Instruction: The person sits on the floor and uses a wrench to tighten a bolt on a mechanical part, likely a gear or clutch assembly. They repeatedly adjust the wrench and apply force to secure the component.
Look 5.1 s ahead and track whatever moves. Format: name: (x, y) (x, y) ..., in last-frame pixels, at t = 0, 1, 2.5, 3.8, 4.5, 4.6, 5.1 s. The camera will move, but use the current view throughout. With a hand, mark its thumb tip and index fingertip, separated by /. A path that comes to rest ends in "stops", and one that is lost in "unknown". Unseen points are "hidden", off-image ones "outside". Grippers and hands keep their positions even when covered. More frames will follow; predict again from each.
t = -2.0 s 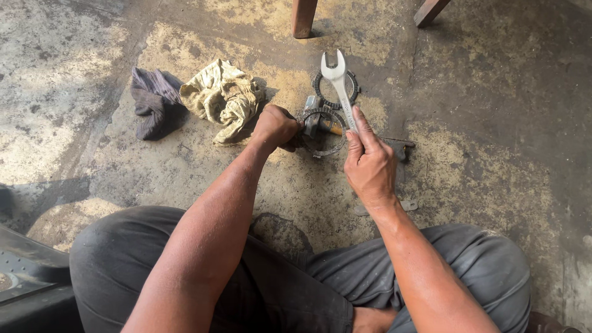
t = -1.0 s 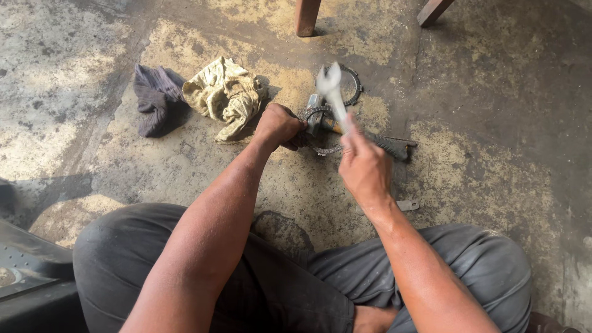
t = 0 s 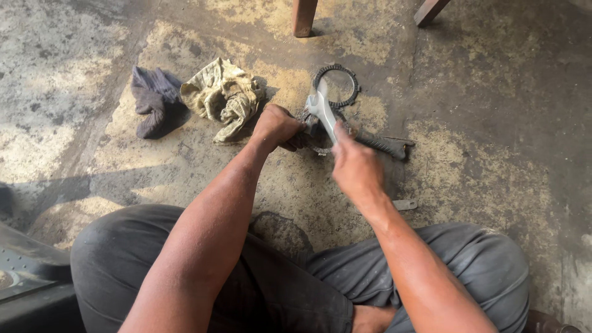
silver open-end wrench: (327, 118) (326, 121) (352, 92) (327, 117) (328, 108) (326, 119) (336, 99)
left hand: (307, 123)/(300, 134) (308, 121)/(299, 131) (308, 125)/(306, 132) (307, 122)/(302, 115) stops
right hand: (341, 150)/(343, 128) (340, 150)/(340, 125) (348, 134)/(359, 107) (334, 144)/(336, 119) (340, 141)/(343, 119) (338, 146)/(340, 123) (343, 136)/(348, 113)

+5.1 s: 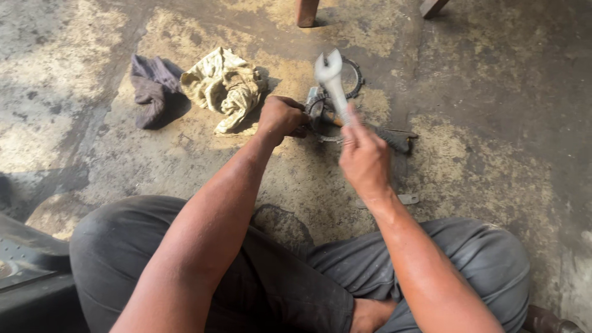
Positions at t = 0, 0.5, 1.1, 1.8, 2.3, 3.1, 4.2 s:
silver open-end wrench: (339, 95) (335, 103) (330, 113) (337, 112) (346, 88) (329, 113) (346, 88)
right hand: (346, 133)/(351, 110) (345, 134)/(350, 112) (341, 138)/(344, 118) (347, 136)/(354, 111) (350, 125)/(360, 100) (341, 137)/(344, 117) (350, 126)/(357, 104)

